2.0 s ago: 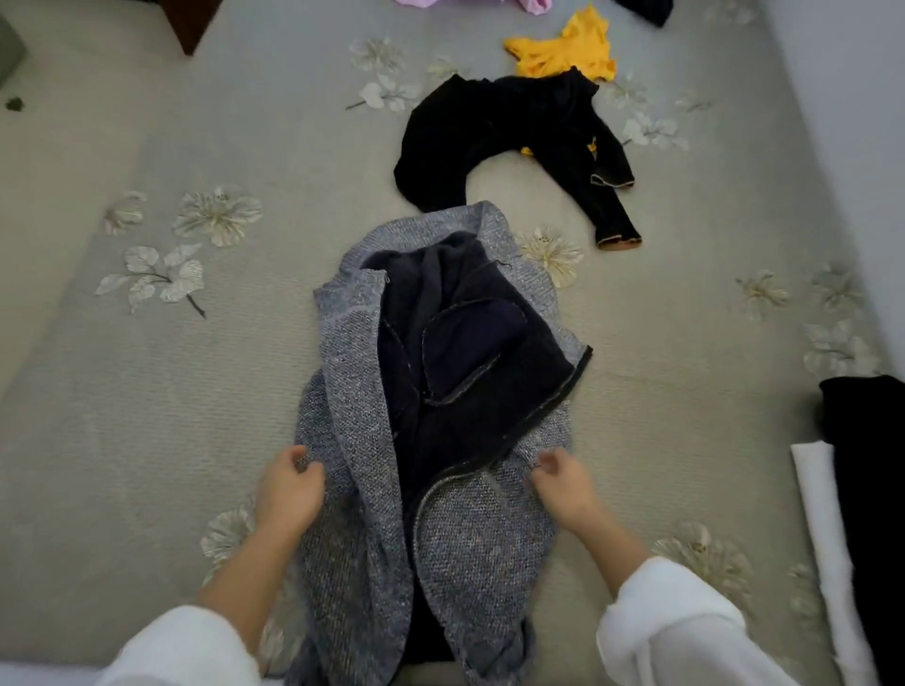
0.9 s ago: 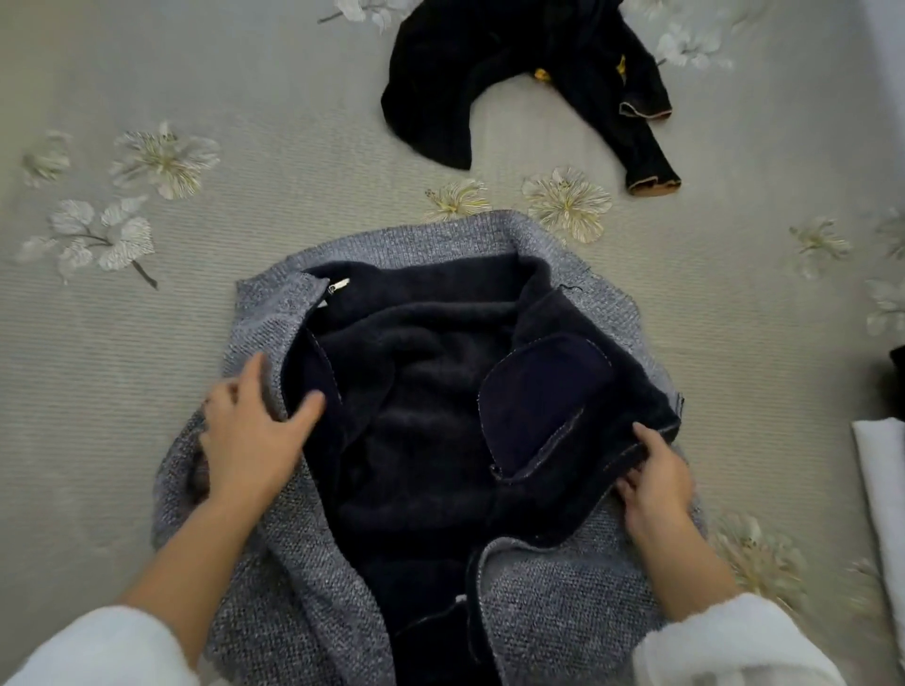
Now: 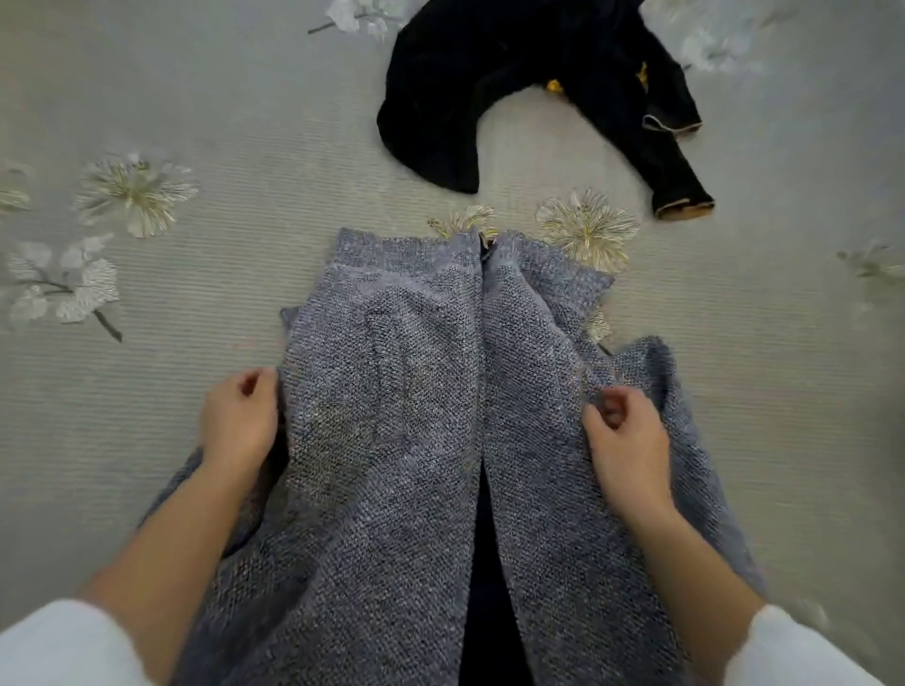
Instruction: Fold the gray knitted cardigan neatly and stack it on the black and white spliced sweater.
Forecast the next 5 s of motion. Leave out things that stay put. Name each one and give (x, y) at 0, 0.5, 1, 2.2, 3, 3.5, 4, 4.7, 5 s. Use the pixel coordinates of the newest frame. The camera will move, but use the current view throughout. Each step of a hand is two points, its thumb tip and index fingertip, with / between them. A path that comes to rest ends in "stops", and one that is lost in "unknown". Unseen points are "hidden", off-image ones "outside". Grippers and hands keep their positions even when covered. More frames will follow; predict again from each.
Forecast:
gray knitted cardigan: (460, 495) (454, 441) (443, 407) (430, 402) (437, 419) (442, 468) (445, 512) (443, 547) (449, 629)
left hand: (273, 366)/(277, 376) (347, 288)/(350, 301) (308, 264)/(304, 262) (408, 327)/(383, 285) (403, 299)/(408, 298) (434, 605)/(415, 551) outside/(464, 682) outside outside
right hand: (588, 404)/(598, 388) (532, 308)/(548, 310) (565, 267)/(599, 239) (458, 261)/(482, 234) (475, 405)/(479, 361) (520, 628)/(539, 598) outside/(473, 681) outside outside

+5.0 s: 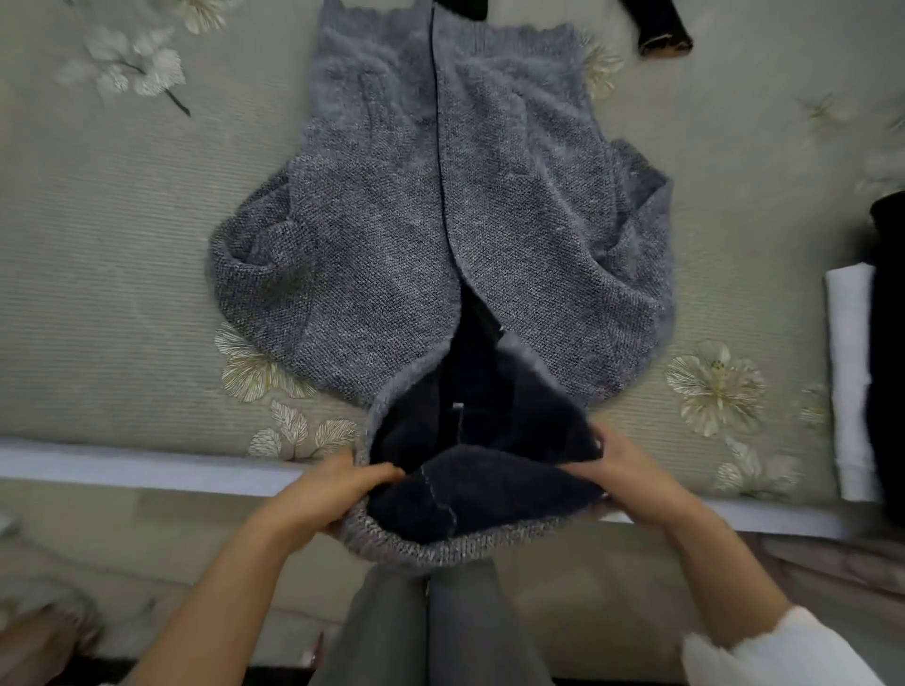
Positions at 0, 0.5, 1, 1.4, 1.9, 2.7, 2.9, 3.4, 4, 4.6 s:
gray knitted cardigan: (450, 255) (449, 223) (460, 217) (465, 224) (469, 218) (484, 202) (481, 211) (510, 192) (509, 184) (519, 160)
left hand: (414, 470)/(391, 457) (356, 274)/(356, 273) (444, 333)/(423, 314) (414, 283)/(399, 287) (417, 228)/(428, 234) (530, 298)/(514, 247) (545, 286)/(521, 243) (556, 271)/(521, 237) stops
right hand: (543, 475)/(548, 436) (605, 280)/(597, 277) (542, 321)/(534, 297) (523, 284)/(536, 270) (515, 277)/(531, 266) (584, 241)/(579, 228) (694, 234)/(695, 222) (785, 212)/(786, 212) (757, 222)/(715, 221) (701, 105)/(700, 89)

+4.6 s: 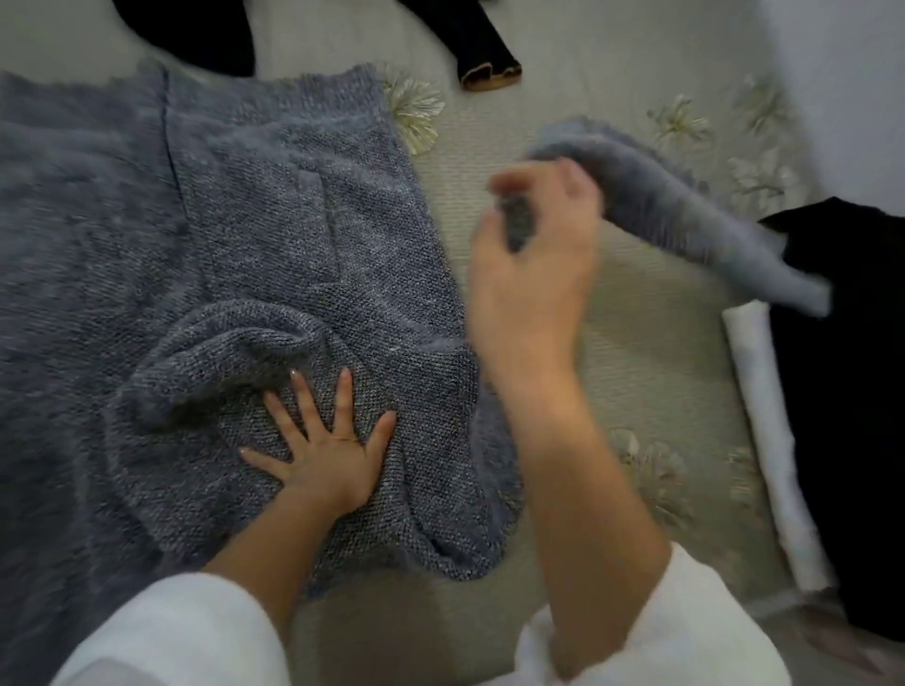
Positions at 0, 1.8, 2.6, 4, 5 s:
gray knitted cardigan: (226, 347) (246, 308) (156, 381) outside (206, 357)
left hand: (397, 404)/(340, 366) (185, 179)/(191, 168) outside outside (147, 457)/(111, 378)
right hand: (495, 207)/(485, 188) (343, 439)/(363, 426) (138, 384)/(157, 394) outside (280, 173)/(284, 142)

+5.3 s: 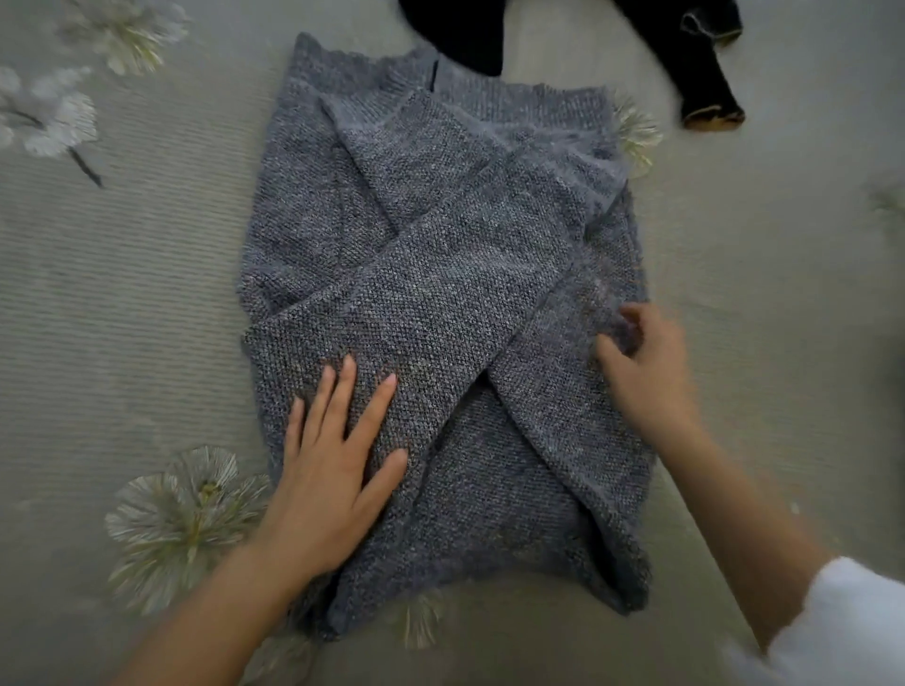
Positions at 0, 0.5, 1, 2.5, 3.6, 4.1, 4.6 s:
gray knitted cardigan: (445, 332) (457, 326) (472, 349) (479, 456) (497, 474) outside outside
left hand: (402, 449)/(387, 372) (395, 622)/(398, 498) (372, 566)/(425, 497) (408, 419)/(399, 358) (299, 467)/(276, 449) (862, 504)/(845, 446) outside
right hand: (596, 336)/(616, 307) (613, 612)/(597, 499) (594, 564)/(562, 486) (560, 397)/(583, 337) (674, 469)/(675, 475) outside outside

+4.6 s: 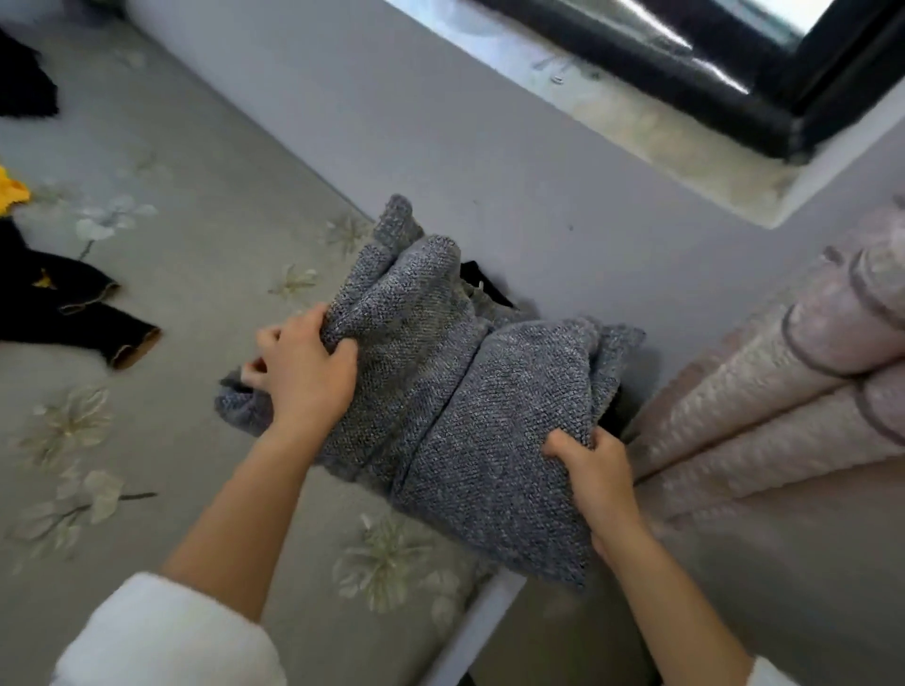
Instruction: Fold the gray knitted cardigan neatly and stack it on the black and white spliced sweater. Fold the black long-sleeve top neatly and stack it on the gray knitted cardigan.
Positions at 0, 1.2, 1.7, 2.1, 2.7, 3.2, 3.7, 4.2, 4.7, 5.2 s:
gray knitted cardigan: (452, 410) (477, 375) (494, 342) stops
black long-sleeve top: (35, 294) (35, 294) (35, 294) (35, 294) (35, 294) outside outside outside outside outside
left hand: (344, 335)/(339, 312) (460, 394)/(438, 351) (213, 534)/(199, 499) outside outside outside outside outside outside outside
right hand: (542, 439)/(545, 440) (510, 443)/(527, 392) (299, 497)/(307, 449) (107, 575)/(120, 529) outside outside outside outside (137, 655)/(152, 596) (130, 604)/(142, 600)

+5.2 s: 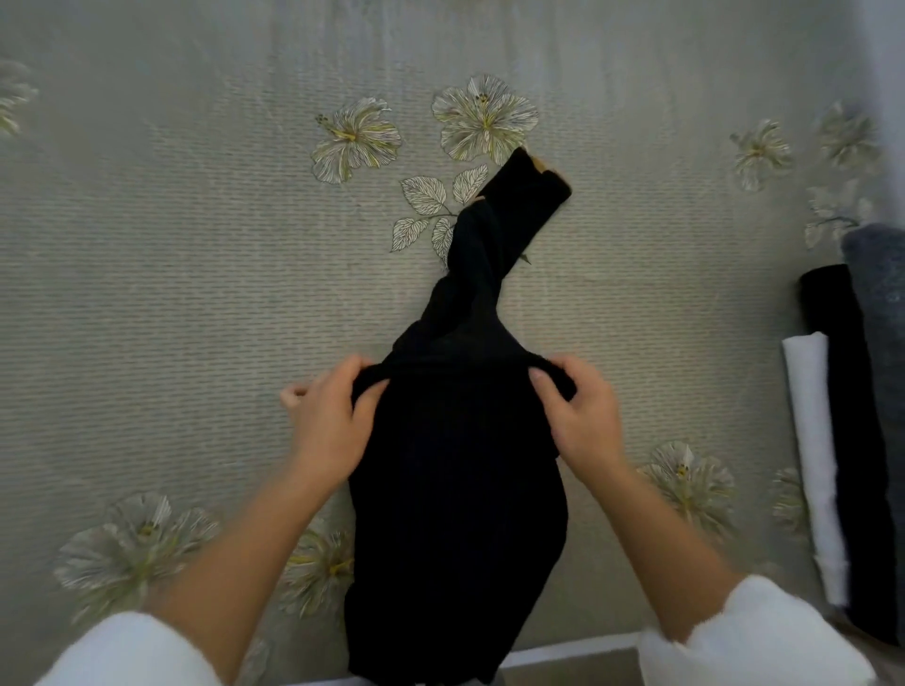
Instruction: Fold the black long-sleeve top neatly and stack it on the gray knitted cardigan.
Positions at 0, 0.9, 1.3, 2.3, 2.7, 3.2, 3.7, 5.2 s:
black long-sleeve top: (455, 474) (442, 520) (445, 523) (585, 206) (515, 369) (507, 420) (436, 79) (429, 371)
left hand: (381, 371)/(382, 374) (383, 490)/(402, 422) (381, 462)/(382, 475) unknown
right hand: (532, 364)/(531, 366) (562, 500)/(547, 429) (533, 471)/(529, 485) unknown

